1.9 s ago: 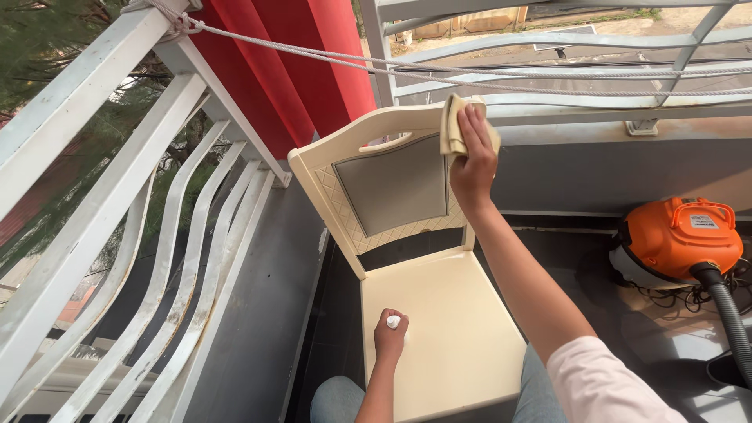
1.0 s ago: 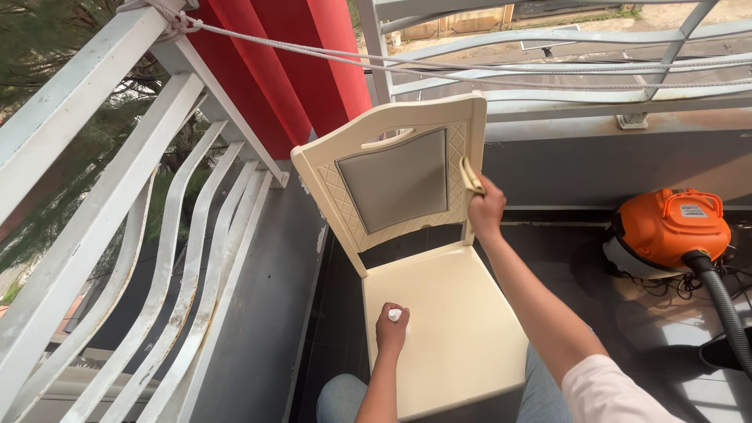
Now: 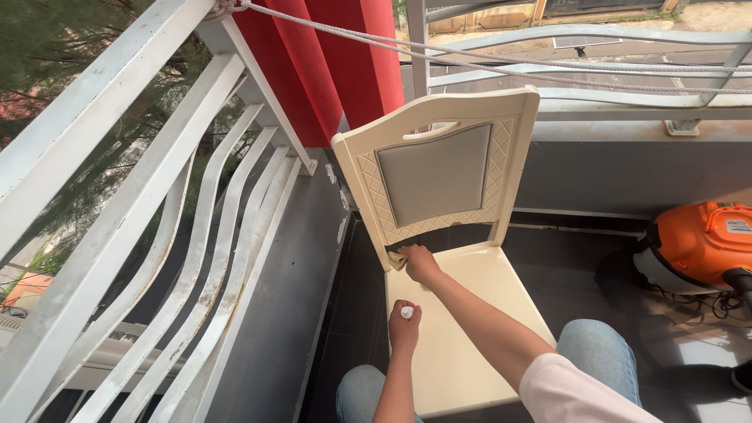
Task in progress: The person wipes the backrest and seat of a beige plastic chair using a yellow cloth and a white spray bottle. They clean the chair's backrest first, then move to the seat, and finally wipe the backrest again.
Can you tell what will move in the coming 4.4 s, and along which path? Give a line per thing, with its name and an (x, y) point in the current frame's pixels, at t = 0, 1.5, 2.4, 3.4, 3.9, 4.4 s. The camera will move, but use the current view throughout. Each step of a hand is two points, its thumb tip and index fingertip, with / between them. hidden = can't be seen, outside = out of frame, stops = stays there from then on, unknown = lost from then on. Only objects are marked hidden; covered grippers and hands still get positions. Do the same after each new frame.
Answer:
yellow cloth: (397, 258) (433, 142) (419, 217) (401, 219) (367, 183) (451, 289)
right hand: (412, 261)/(398, 250) (455, 162)/(438, 135) (440, 221)/(423, 204) (418, 225)/(396, 206) (362, 197)/(343, 173) (442, 271)/(438, 267)

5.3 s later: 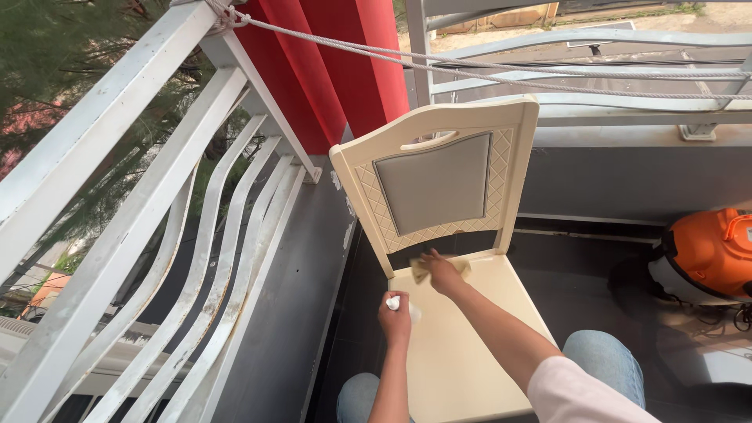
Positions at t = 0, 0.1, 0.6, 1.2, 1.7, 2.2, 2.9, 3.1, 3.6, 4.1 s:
yellow cloth: (435, 268) (450, 294) (498, 105) (491, 266) (499, 322) (479, 334) (469, 298) (472, 339) (428, 267) (481, 244)
white spray bottle: (399, 305) (405, 299) (400, 209) (422, 297) (419, 332) (414, 330) (409, 317) (411, 320) (411, 321) (414, 314)
left hand: (405, 293)/(405, 296) (403, 284)/(404, 289) (402, 186)/(404, 194) (424, 275)/(424, 282) (427, 313)/(424, 319) (425, 318)/(422, 320) (420, 310)/(417, 313) (422, 311)/(420, 313) (421, 314)/(421, 315) (424, 307)/(423, 308)
right hand: (438, 271)/(413, 260) (456, 285)/(437, 278) (492, 129)/(475, 91) (506, 269)/(493, 255) (484, 325)/(474, 311) (502, 341)/(478, 327) (490, 309)/(470, 294) (468, 337)/(454, 327) (422, 273)/(415, 263) (476, 256)/(467, 250)

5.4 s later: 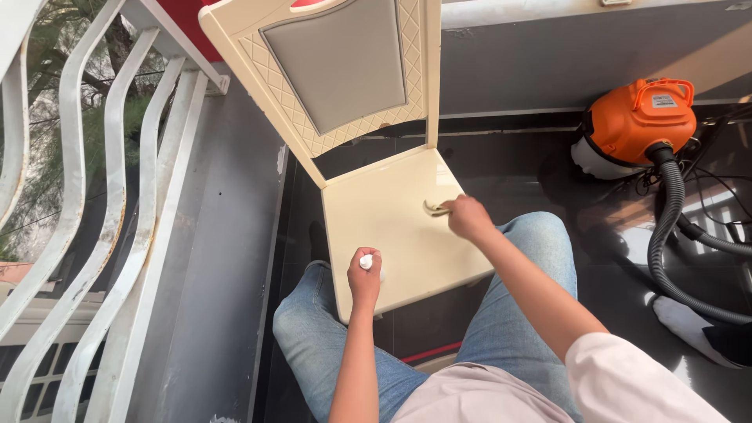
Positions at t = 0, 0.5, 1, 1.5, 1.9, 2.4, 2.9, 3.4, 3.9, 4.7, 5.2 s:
yellow cloth: (437, 208) (411, 276) (434, 221) (428, 156) (431, 223) (434, 211) (424, 267) (437, 269) (446, 210) (432, 247) (449, 189)
white spray bottle: (367, 262) (363, 263) (364, 268) (370, 270) (369, 268) (374, 257) (377, 259) (377, 259) (377, 257) (372, 235) (362, 257)
left hand: (377, 253)/(376, 256) (374, 252)/(373, 254) (376, 258)/(372, 257) (381, 261)/(378, 261) (380, 258)/(377, 258) (387, 249)/(379, 250) (389, 255)/(385, 255) (389, 254)/(383, 254) (388, 255)/(385, 251) (384, 230)/(377, 227) (374, 253)/(368, 249)
right hand: (456, 213)/(442, 206) (413, 273)/(407, 266) (436, 230)/(436, 209) (428, 164)/(413, 160) (434, 234)/(416, 222) (455, 217)/(438, 206) (442, 260)/(418, 254) (439, 270)/(418, 259) (445, 219)/(427, 212) (425, 256)/(417, 250) (462, 199)/(447, 189)

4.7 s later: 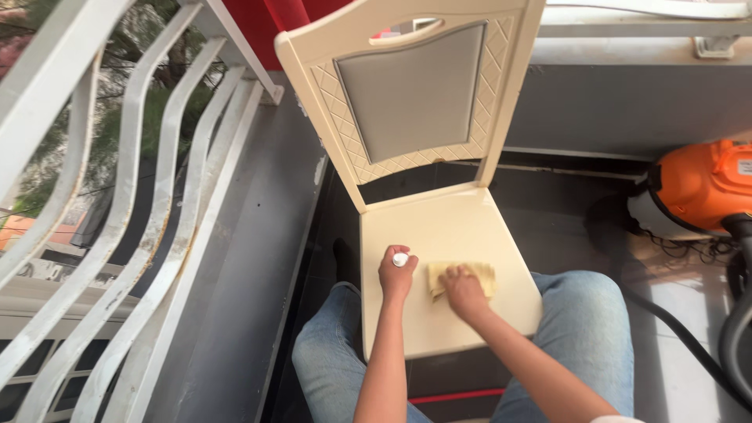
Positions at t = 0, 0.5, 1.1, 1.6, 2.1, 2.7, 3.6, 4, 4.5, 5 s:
yellow cloth: (461, 278) (487, 222) (479, 236) (455, 314) (454, 257) (428, 224) (454, 332) (516, 266) (456, 209) (391, 230)
white spray bottle: (401, 260) (388, 283) (388, 283) (391, 265) (397, 261) (388, 283) (392, 304) (388, 313) (405, 318) (443, 293)
left hand: (414, 257)/(407, 252) (401, 281)/(395, 275) (401, 279)/(395, 272) (403, 263)/(397, 256) (409, 257)/(403, 250) (400, 281)/(394, 274) (405, 298)/(399, 293) (402, 310)/(396, 303) (417, 314)/(408, 304) (454, 293)/(445, 283)
right hand: (452, 287)/(444, 278) (501, 234)/(485, 220) (499, 245)/(483, 233) (448, 311)/(437, 291) (448, 274)/(440, 243) (429, 241)/(407, 224) (459, 345)/(427, 330) (507, 272)/(492, 248) (470, 219)/(449, 203) (405, 231)/(385, 233)

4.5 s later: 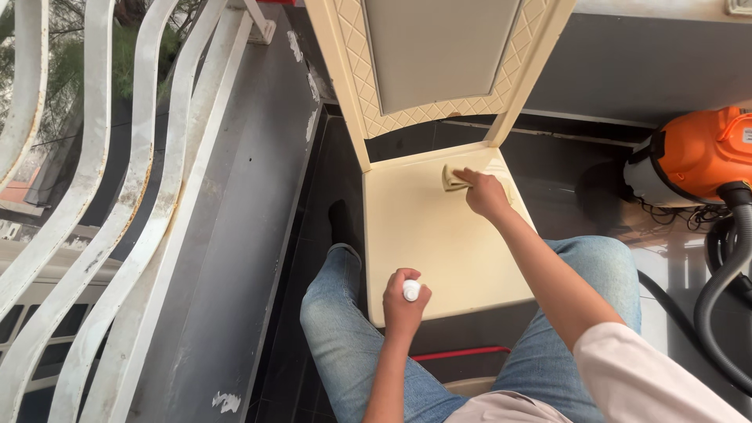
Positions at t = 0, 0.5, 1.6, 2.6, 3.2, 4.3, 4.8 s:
yellow cloth: (463, 180) (392, 200) (413, 226) (433, 291) (440, 292) (457, 220) (436, 266)
white spray bottle: (411, 290) (450, 265) (369, 224) (386, 202) (394, 215) (398, 204) (397, 191)
left hand: (424, 286)/(416, 276) (462, 266)/(453, 255) (379, 217)/(376, 218) (399, 198)/(390, 191) (382, 189)/(391, 199) (378, 187)/(386, 185) unknown
right hand: (478, 191)/(456, 173) (407, 201)/(386, 203) (412, 246)/(393, 230) (440, 304)/(417, 299) (446, 303)/(423, 291) (482, 224)/(461, 213) (445, 273)/(424, 262)

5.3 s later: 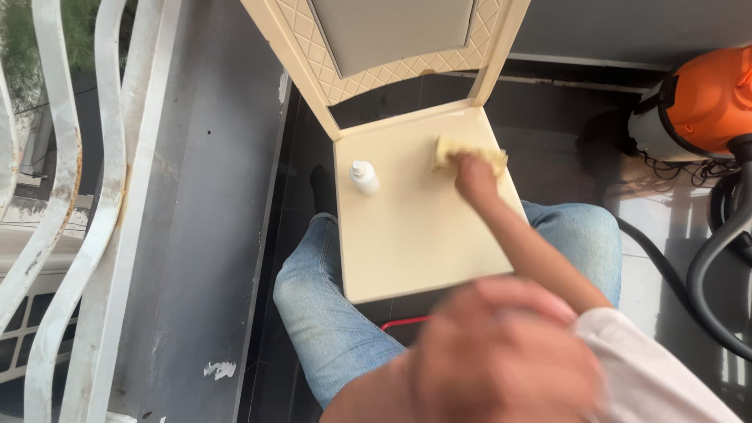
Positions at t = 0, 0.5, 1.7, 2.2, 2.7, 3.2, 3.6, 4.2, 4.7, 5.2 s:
yellow cloth: (468, 156) (452, 122) (398, 302) (483, 210) (494, 180) (433, 290) (488, 220) (439, 145) (395, 199) (401, 211)
white spray bottle: (364, 177) (364, 176) (351, 210) (356, 203) (359, 204) (365, 206) (353, 181) (353, 161) (351, 178) (345, 236)
left hand: (522, 328)/(511, 323) (379, 175)/(360, 161) (365, 199)/(359, 202) (370, 196)/(365, 198) (373, 196)/(368, 197) (379, 198)/(373, 200) (368, 173)/(362, 176) (370, 153)/(362, 155) (366, 170)/(361, 173) (355, 223)/(351, 222)
right hand: (461, 173)/(448, 158) (459, 138)/(442, 128) (399, 308)/(383, 291) (463, 211)/(457, 180) (504, 198)/(486, 174) (434, 277)/(414, 263) (473, 222)/(467, 194) (428, 154)/(411, 136) (415, 203)/(396, 189) (396, 232)/(372, 216)

